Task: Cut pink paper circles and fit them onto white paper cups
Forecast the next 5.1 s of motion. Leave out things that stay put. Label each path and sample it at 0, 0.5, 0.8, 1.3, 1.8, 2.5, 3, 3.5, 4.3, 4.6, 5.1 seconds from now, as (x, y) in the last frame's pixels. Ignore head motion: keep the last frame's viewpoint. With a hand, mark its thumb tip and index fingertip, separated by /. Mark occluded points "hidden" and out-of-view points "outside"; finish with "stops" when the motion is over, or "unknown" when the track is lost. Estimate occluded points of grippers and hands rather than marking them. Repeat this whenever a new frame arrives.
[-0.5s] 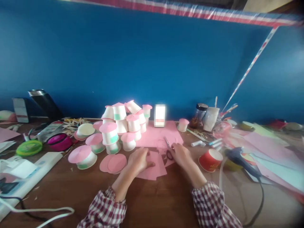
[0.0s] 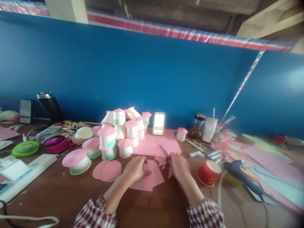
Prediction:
black-handled scissors: (166, 154) (170, 152) (169, 153) (169, 149) (165, 153) (158, 158) (153, 159) stops
pink paper piece: (154, 174) (154, 175) (154, 162) (149, 151) (148, 151) (147, 145) (143, 146) stops
left hand: (149, 172)/(146, 164) (148, 172)/(147, 166) (150, 157)/(149, 159) (147, 151)/(144, 154) (153, 154)/(153, 154) (150, 146)/(148, 146) (147, 146)/(146, 148) stops
right hand: (171, 161)/(170, 159) (170, 149)/(169, 145) (169, 151)/(168, 147) (165, 150)/(167, 147) (160, 153)/(164, 149) (152, 162)/(153, 157) (149, 164)/(150, 162) (149, 165)/(150, 165) stops

